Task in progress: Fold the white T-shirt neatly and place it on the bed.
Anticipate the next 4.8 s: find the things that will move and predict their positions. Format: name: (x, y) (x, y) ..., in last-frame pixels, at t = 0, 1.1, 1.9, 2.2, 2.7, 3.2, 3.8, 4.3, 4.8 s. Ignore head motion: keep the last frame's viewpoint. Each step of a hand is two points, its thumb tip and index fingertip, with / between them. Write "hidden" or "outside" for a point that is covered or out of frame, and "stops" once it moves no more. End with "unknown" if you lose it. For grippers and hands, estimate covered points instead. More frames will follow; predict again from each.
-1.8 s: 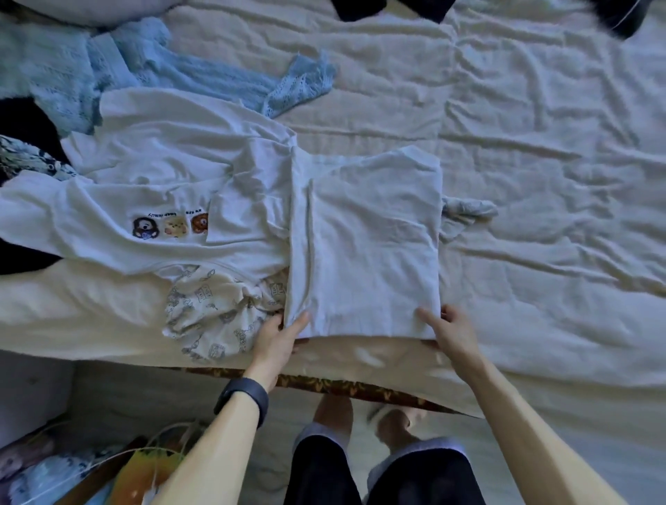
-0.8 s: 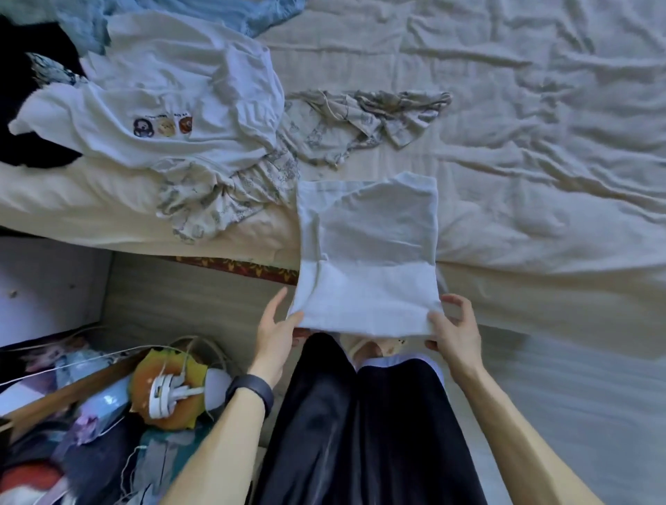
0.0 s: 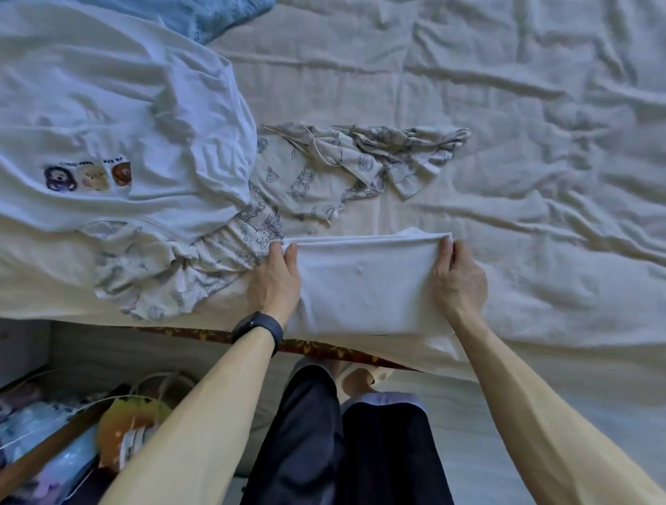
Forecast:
plain folded white T-shirt: (366, 285) (368, 282) (379, 292) (548, 284) hidden hidden hidden hidden hidden
left hand: (289, 243)/(282, 258) (305, 284)/(281, 257) (328, 284)/(310, 272) (454, 231)/(436, 206) unknown
right hand: (452, 238)/(449, 265) (428, 271)/(454, 248) (451, 275)/(450, 271) outside/(665, 299) unknown

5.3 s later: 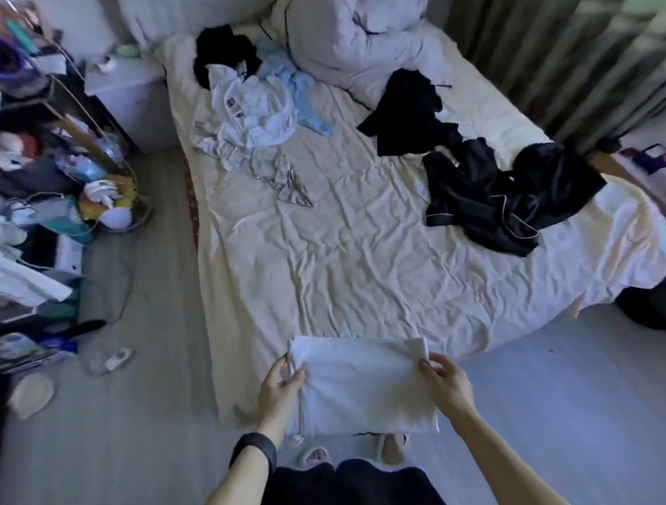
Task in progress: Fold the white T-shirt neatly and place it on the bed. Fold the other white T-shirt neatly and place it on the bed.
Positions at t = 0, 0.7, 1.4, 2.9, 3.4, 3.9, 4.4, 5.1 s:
plain folded white T-shirt: (362, 385) (352, 329) (351, 330) (348, 323) (348, 323) (348, 323) hidden hidden
left hand: (305, 370)/(297, 354) (312, 328)/(307, 337) (352, 337)/(340, 316) (183, 344)/(176, 285) outside outside outside (64, 89)/(79, 86)
right hand: (423, 360)/(422, 356) (385, 299)/(389, 303) (361, 319)/(358, 301) (350, 344)/(336, 296) outside outside outside (107, 95)/(114, 96)

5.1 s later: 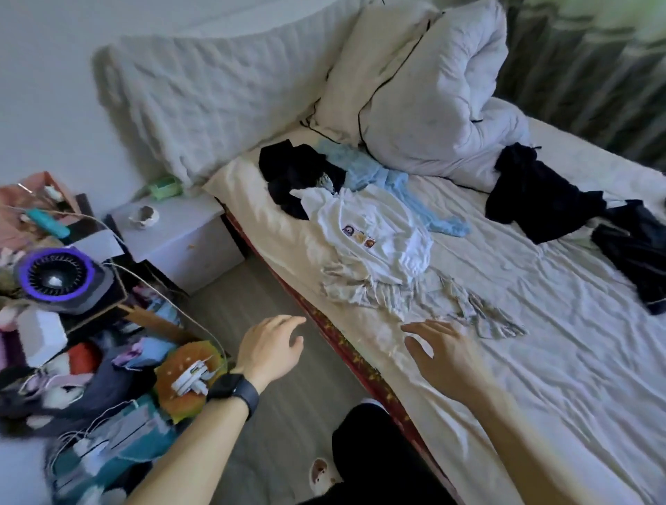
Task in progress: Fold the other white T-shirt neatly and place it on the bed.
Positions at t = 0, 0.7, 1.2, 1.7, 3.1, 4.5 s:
white T-shirt with bear print: (367, 232) (367, 232) (367, 232) (364, 201) (441, 105) (430, 117)
left hand: (301, 334)/(304, 315) (318, 249)/(324, 248) (333, 244)/(341, 240) (355, 174)/(354, 177) outside outside
right hand: (408, 338)/(401, 331) (371, 266)/(371, 269) (371, 268)/(376, 272) (417, 201)/(415, 204) outside (583, 23)/(583, 31)

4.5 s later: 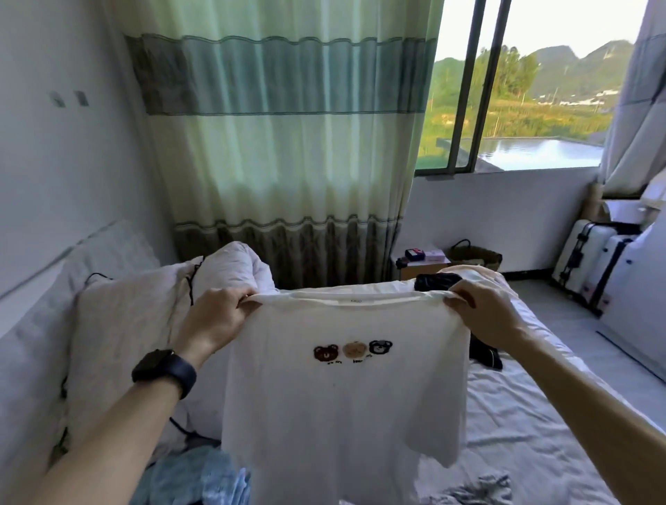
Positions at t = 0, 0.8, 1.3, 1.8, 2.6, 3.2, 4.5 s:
white T-shirt with bear print: (349, 411) (347, 493) outside outside outside outside outside
left hand: (263, 294)/(258, 303) (226, 377)/(216, 394) outside outside (292, 423)/(280, 441) (314, 440)/(303, 446) outside
right hand: (447, 296)/(449, 299) (488, 377)/(491, 380) outside outside (436, 411)/(439, 411) (399, 433)/(403, 430) outside

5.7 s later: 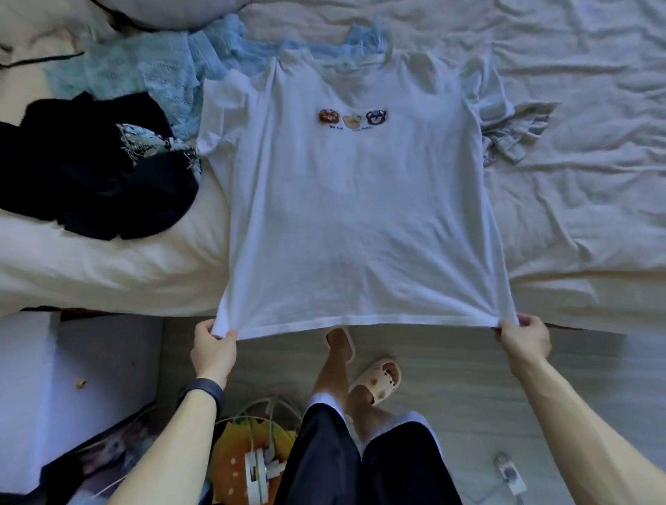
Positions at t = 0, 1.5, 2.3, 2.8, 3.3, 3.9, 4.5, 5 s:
white T-shirt with bear print: (359, 198) (389, 138) (488, 116) (466, 137) (474, 130) (398, 150) (411, 140) (409, 149)
left hand: (231, 334)/(217, 325) (455, 122)/(447, 99) (556, 45)/(551, 47) (554, 62)/(554, 63) (580, 39)/(590, 38) (395, 89)/(394, 77) (471, 56)/(457, 65) (466, 65)/(463, 65)
right hand: (502, 320)/(510, 320) (563, 43)/(558, 55) (531, 85)/(531, 77) (555, 126)/(557, 135) (551, 128)/(554, 134) (458, 152)/(464, 163) (486, 143)/(483, 144) (471, 143)/(468, 145)

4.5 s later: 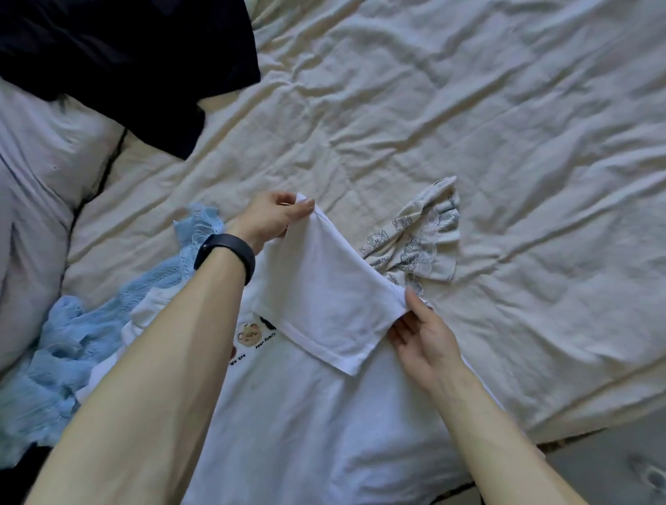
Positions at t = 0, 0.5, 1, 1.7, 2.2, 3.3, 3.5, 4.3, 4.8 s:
white T-shirt with bear print: (307, 396) (314, 392) (303, 402) (291, 408) (262, 425) (168, 490) outside (244, 440) (234, 440)
left hand: (314, 200)/(309, 210) (318, 201)/(315, 202) (272, 276)/(269, 280) (365, 340)/(309, 313) (183, 463)/(156, 449) (85, 452)/(97, 447) (46, 484)/(42, 483) (159, 466)/(153, 438) (138, 447)/(153, 448)
right hand: (400, 290)/(397, 294) (384, 293)/(382, 289) (335, 353)/(338, 354) (293, 272)/(285, 232) (233, 380)/(233, 340) (30, 404)/(23, 410) (15, 405)/outside (130, 350)/(142, 346) (112, 350)/(115, 351)

